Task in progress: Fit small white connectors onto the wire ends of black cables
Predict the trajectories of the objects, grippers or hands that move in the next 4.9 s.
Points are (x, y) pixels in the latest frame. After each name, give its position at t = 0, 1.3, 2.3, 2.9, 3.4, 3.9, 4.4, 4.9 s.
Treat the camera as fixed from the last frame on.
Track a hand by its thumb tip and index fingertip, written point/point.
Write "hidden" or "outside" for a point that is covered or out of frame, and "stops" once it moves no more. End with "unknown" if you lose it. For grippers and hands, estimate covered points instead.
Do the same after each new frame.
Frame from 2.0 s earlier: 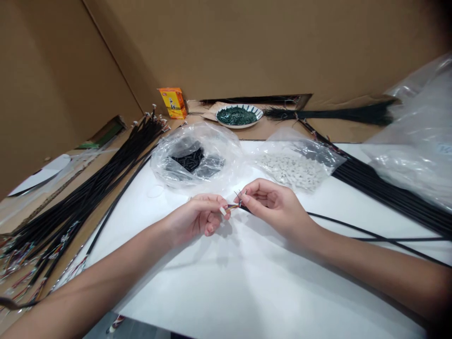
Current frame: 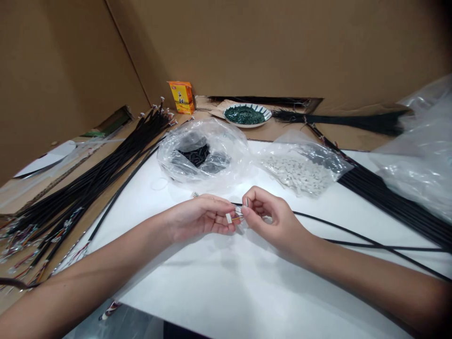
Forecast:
black cable with colored wire ends: (353, 245) (376, 252) (377, 253) (375, 253) (368, 251) (368, 252) (369, 250) (365, 248)
small white connector: (229, 218) (231, 212) (235, 204) (237, 202) (237, 200) (238, 202) (238, 200) (237, 204)
left hand: (235, 209)/(238, 217) (241, 201)/(234, 210) (239, 206)/(238, 209) (234, 201)/(234, 214) (236, 200)/(231, 214) (242, 206)/(238, 201) (238, 203)/(231, 212) (238, 212)/(230, 222)
right hand: (239, 210)/(246, 213) (237, 205)/(245, 216) (244, 201)/(244, 210) (244, 202)/(242, 216) (245, 202)/(245, 210) (247, 199)/(248, 206) (245, 203)/(247, 208) (244, 207)/(246, 211)

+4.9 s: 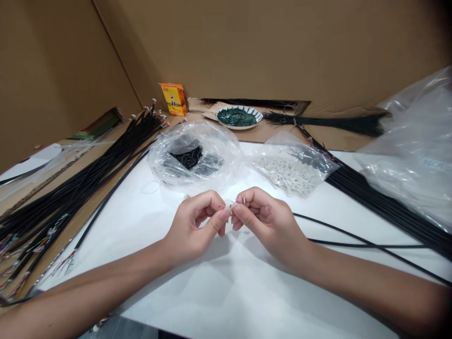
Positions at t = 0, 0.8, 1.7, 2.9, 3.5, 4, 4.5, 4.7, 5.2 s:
black cable with colored wire ends: (346, 245) (357, 249) (339, 239) (338, 238) (335, 237) (331, 237) (333, 240) (331, 242) (352, 255)
small white connector: (228, 206) (227, 205) (227, 212) (224, 210) (220, 218) (221, 219) (222, 209) (225, 213) (229, 206)
left hand: (229, 214)/(221, 224) (223, 207)/(226, 215) (220, 217)/(221, 221) (216, 212)/(220, 218) (216, 216)/(209, 231) (219, 219)/(213, 235) (217, 210)/(213, 223) (224, 215)/(212, 229) (224, 204)/(223, 219)
right hand: (235, 209)/(237, 212) (235, 209)/(234, 215) (237, 214)/(238, 220) (233, 215)/(231, 214) (233, 223)/(232, 225) (232, 222)/(233, 229) (232, 215)/(233, 221) (234, 218)/(237, 226) (237, 211)/(238, 219)

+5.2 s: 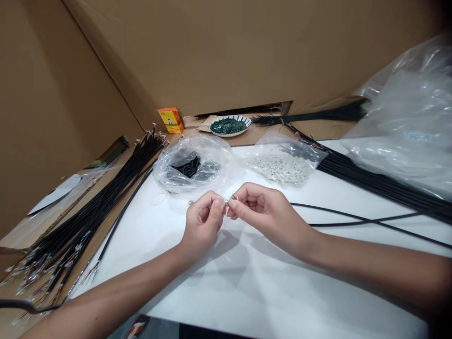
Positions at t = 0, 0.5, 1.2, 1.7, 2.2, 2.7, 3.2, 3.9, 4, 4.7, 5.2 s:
black cable with colored wire ends: (332, 224) (352, 220) (380, 213) (359, 216) (347, 218) (339, 216) (338, 218) (333, 219) (333, 218) (362, 213) (356, 211)
small white connector: (225, 202) (232, 192) (231, 201) (229, 199) (230, 201) (231, 202) stops
left hand: (220, 201)/(222, 215) (226, 189)/(229, 203) (227, 200)/(230, 217) (224, 199)/(225, 216) (227, 198)/(227, 217) stops
right hand: (230, 204)/(234, 211) (244, 191)/(243, 196) (237, 202)/(244, 215) (237, 198)/(241, 205) (248, 209)/(242, 211) (248, 220)/(232, 218) (247, 216)/(237, 214) (245, 219)/(237, 210) (248, 217)/(240, 206) (236, 203)/(241, 211) (236, 205)/(238, 210)

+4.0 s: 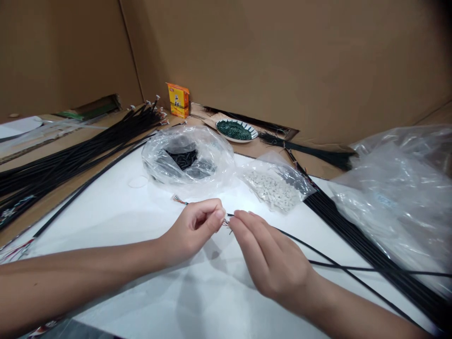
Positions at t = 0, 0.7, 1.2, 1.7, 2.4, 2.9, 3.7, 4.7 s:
black cable with colored wire ends: (328, 266) (360, 272) (356, 268) (338, 267) (327, 260) (343, 261) (331, 265) (354, 266)
right hand: (238, 235)/(234, 222) (230, 216)/(232, 226) (230, 219)/(230, 224) (241, 221)/(237, 221) (239, 240)/(233, 231) (241, 225)/(235, 221) (237, 212)/(237, 215) (234, 214)/(232, 216)

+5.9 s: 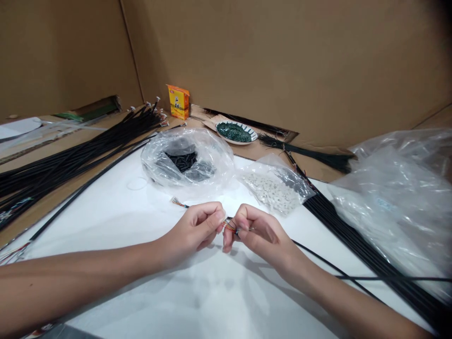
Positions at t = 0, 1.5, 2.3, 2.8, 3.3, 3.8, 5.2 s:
black cable with colored wire ends: (346, 277) (335, 276) (323, 261) (324, 261) (319, 259) (325, 260) (313, 264)
left hand: (228, 211)/(217, 233) (222, 212)/(214, 230) (223, 216)/(208, 235) (224, 216)/(208, 234) (224, 216)/(207, 234) (226, 217)/(208, 235) (231, 214)/(215, 235)
right hand: (234, 229)/(247, 231) (235, 221)/(232, 223) (234, 240)/(231, 229) (234, 242)/(230, 231) (234, 243)/(230, 231) (232, 246)/(229, 231) (238, 239)/(232, 228)

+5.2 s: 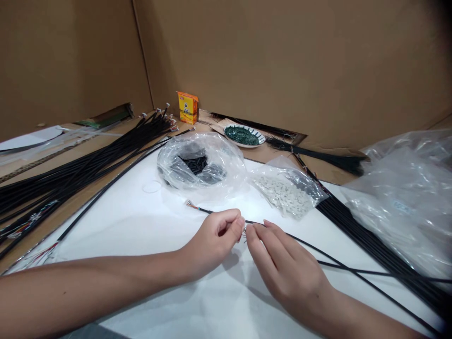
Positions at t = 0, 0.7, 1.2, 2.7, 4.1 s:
black cable with colored wire ends: (339, 267) (345, 271) (342, 270) (322, 258) (342, 266)
left hand: (249, 216)/(232, 237) (246, 217)/(235, 237) (244, 216)/(234, 236) (246, 217)/(236, 236) (249, 214)/(239, 231)
right hand: (256, 242)/(250, 231) (260, 236)/(252, 228) (259, 237)/(248, 226) (251, 226)/(249, 235) (248, 216)/(249, 232)

